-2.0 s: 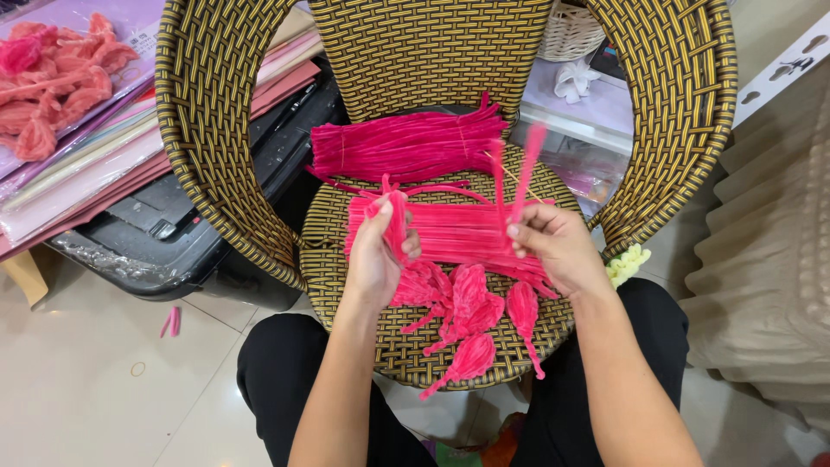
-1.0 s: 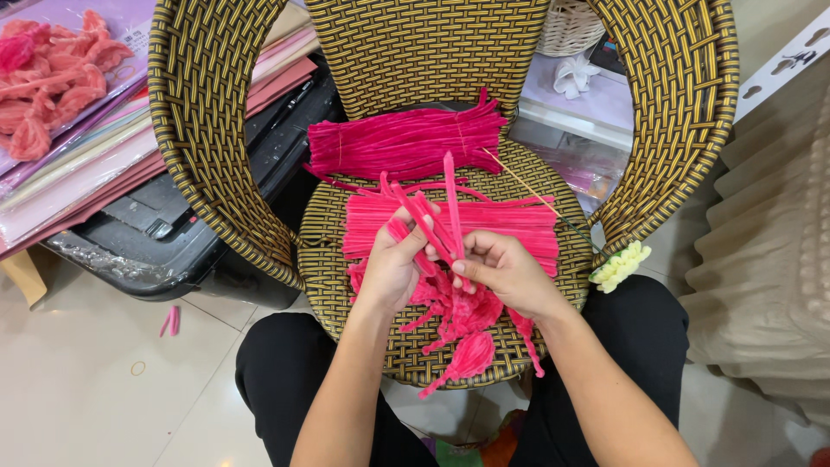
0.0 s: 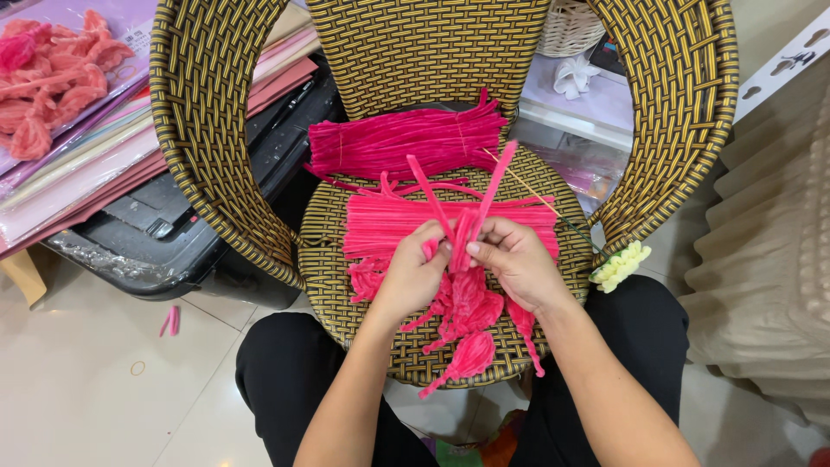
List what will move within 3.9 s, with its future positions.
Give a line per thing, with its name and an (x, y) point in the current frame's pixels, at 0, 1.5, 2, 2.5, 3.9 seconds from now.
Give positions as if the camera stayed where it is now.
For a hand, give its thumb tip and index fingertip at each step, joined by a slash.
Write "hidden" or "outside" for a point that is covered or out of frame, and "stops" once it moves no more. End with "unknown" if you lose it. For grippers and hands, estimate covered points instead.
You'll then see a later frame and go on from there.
pink pipe-cleaner bunch with two long ends: (462, 239) (495, 240) (487, 244) (441, 242) (442, 229)
left hand: (452, 245)/(470, 232) (484, 255)/(491, 248) (472, 231)/(483, 226) (404, 204)/(426, 211) (410, 226)/(419, 198)
right hand: (465, 246)/(466, 233) (504, 217)/(496, 212) (535, 207)/(520, 209) (448, 267)/(450, 253) (467, 253)/(468, 269)

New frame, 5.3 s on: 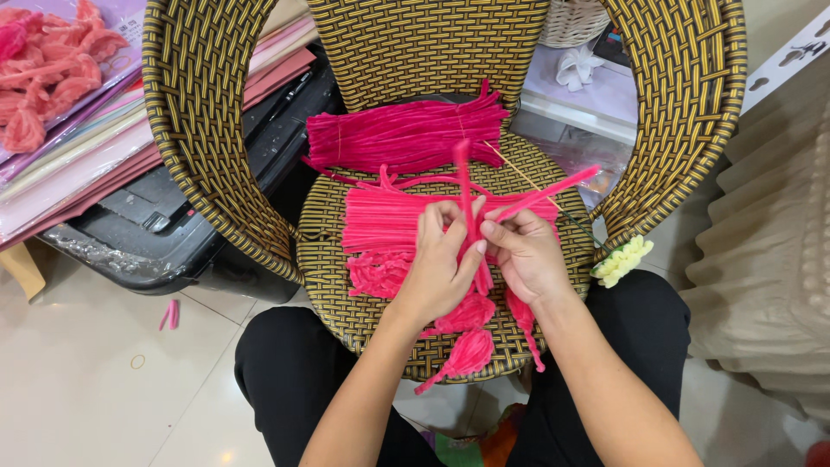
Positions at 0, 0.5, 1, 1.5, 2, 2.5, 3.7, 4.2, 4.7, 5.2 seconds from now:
pink pipe-cleaner bunch with two long ends: (477, 236) (478, 227) (475, 223) (482, 230) (486, 232) (486, 231) (462, 239) (426, 237) (427, 226) (457, 225)
left hand: (485, 245)/(484, 215) (483, 237)/(486, 204) (472, 232)/(484, 219) (481, 247)/(479, 227) (479, 248)/(454, 202) (471, 241)/(475, 225) (471, 226)/(466, 206) (420, 203)/(417, 224) (420, 196)/(423, 197) (452, 208)/(458, 206)
right hand: (483, 219)/(487, 211) (492, 216)/(497, 211) (479, 227)/(478, 201) (496, 219)/(487, 218) (498, 227)/(491, 224) (507, 212)/(499, 211) (472, 243)/(462, 240) (450, 255)/(455, 279) (444, 255)/(435, 244) (461, 237)/(449, 245)

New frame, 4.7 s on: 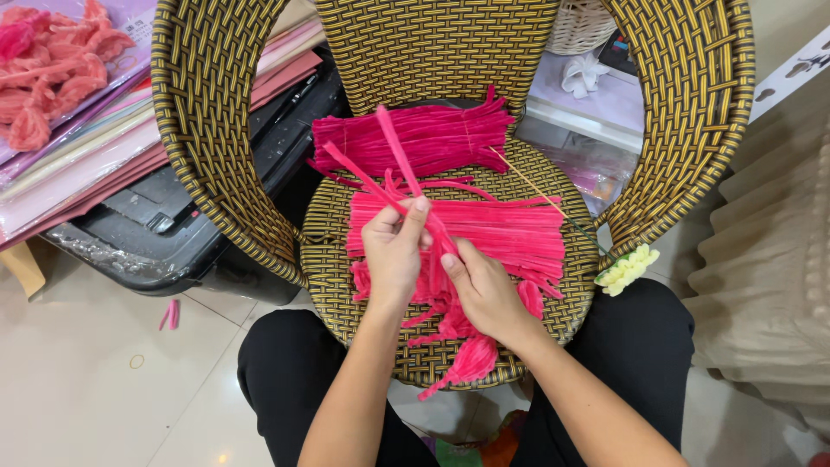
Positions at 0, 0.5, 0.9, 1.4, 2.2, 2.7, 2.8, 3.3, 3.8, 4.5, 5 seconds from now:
pink pipe-cleaner bunch with two long ends: (432, 231) (462, 230) (455, 255) (503, 269) (483, 262) (488, 239) (488, 238) (498, 273) (480, 244) (496, 259) (499, 260)
left hand: (425, 200)/(429, 201) (458, 213)/(463, 212) (460, 220)/(473, 242) (502, 265)/(503, 285) (487, 253)/(500, 273) (482, 252)/(482, 249) (480, 252)/(478, 242) (500, 264)/(509, 270) (479, 254)/(478, 253) (474, 248)/(483, 241) (500, 259)/(500, 259)
right hand: (448, 260)/(439, 249) (466, 243)/(453, 250) (494, 242)/(481, 258) (512, 266)/(506, 251) (490, 236)/(497, 242) (482, 230)/(489, 241) (482, 230)/(491, 240) (501, 254)/(506, 253) (476, 236)/(478, 243) (491, 236)/(484, 239) (494, 233)/(489, 236)

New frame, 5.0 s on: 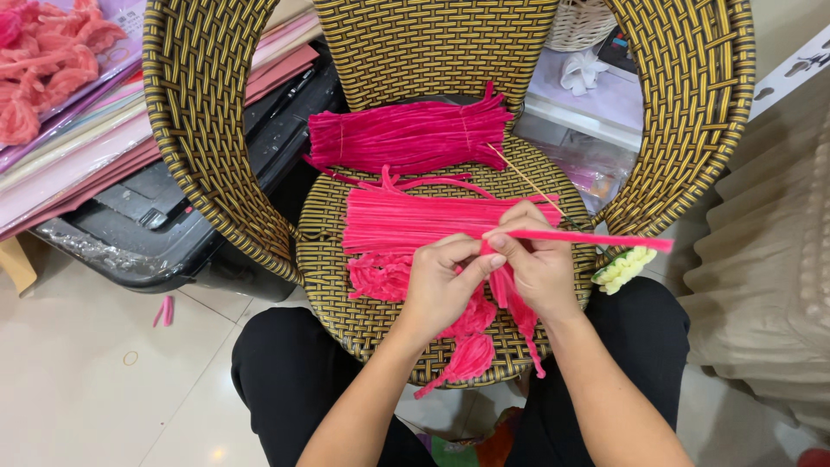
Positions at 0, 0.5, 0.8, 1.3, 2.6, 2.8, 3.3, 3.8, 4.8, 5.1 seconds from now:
pink pipe-cleaner bunch with two long ends: (497, 259) (459, 248) (450, 258) (470, 249) (448, 222) (453, 219) (466, 235) (488, 250) (494, 261) (488, 267)
pale yellow and green flower on a wooden stick: (624, 267) (624, 267) (624, 267) hidden (794, 257) (782, 267) (708, 265) (670, 243) (655, 254) (685, 198)
left hand: (498, 259)/(498, 259) (441, 220)/(449, 211) (450, 231)/(452, 228) (476, 237)/(481, 233) (441, 222)/(438, 212) (437, 220)/(441, 209) (457, 230)/(452, 214) (481, 246)/(481, 234) (479, 241)/(481, 242) (478, 252)/(479, 253)
right hand: (492, 233)/(487, 235) (477, 246)/(479, 243) (543, 288)/(488, 244) (459, 267)/(461, 288) (591, 193)/(589, 189) (575, 238)/(565, 233) (521, 241)/(509, 226) (490, 236)/(481, 234) (505, 245)/(494, 244) (501, 256)/(502, 263)

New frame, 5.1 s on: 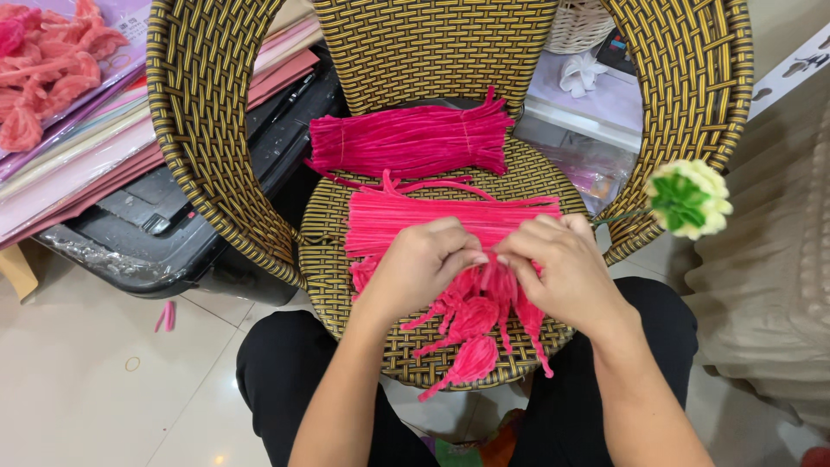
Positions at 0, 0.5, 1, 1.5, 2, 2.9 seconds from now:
pink pipe-cleaner bunch with two long ends: (490, 269) (497, 260) (501, 242) (500, 261) (497, 256) (494, 255)
pale yellow and green flower on a wooden stick: (686, 198) (669, 210) (716, 213) (714, 190) (683, 193) (705, 194)
left hand: (480, 254)/(481, 255) (484, 238)/(487, 240) (490, 249)/(494, 248) (479, 250)/(477, 248) (479, 246)/(480, 246) (474, 250)/(472, 251)
right hand: (503, 258)/(504, 264) (507, 242)/(505, 243) (511, 225)/(511, 228) (513, 249)/(513, 249) (510, 243)/(507, 244) (510, 240)/(509, 241)

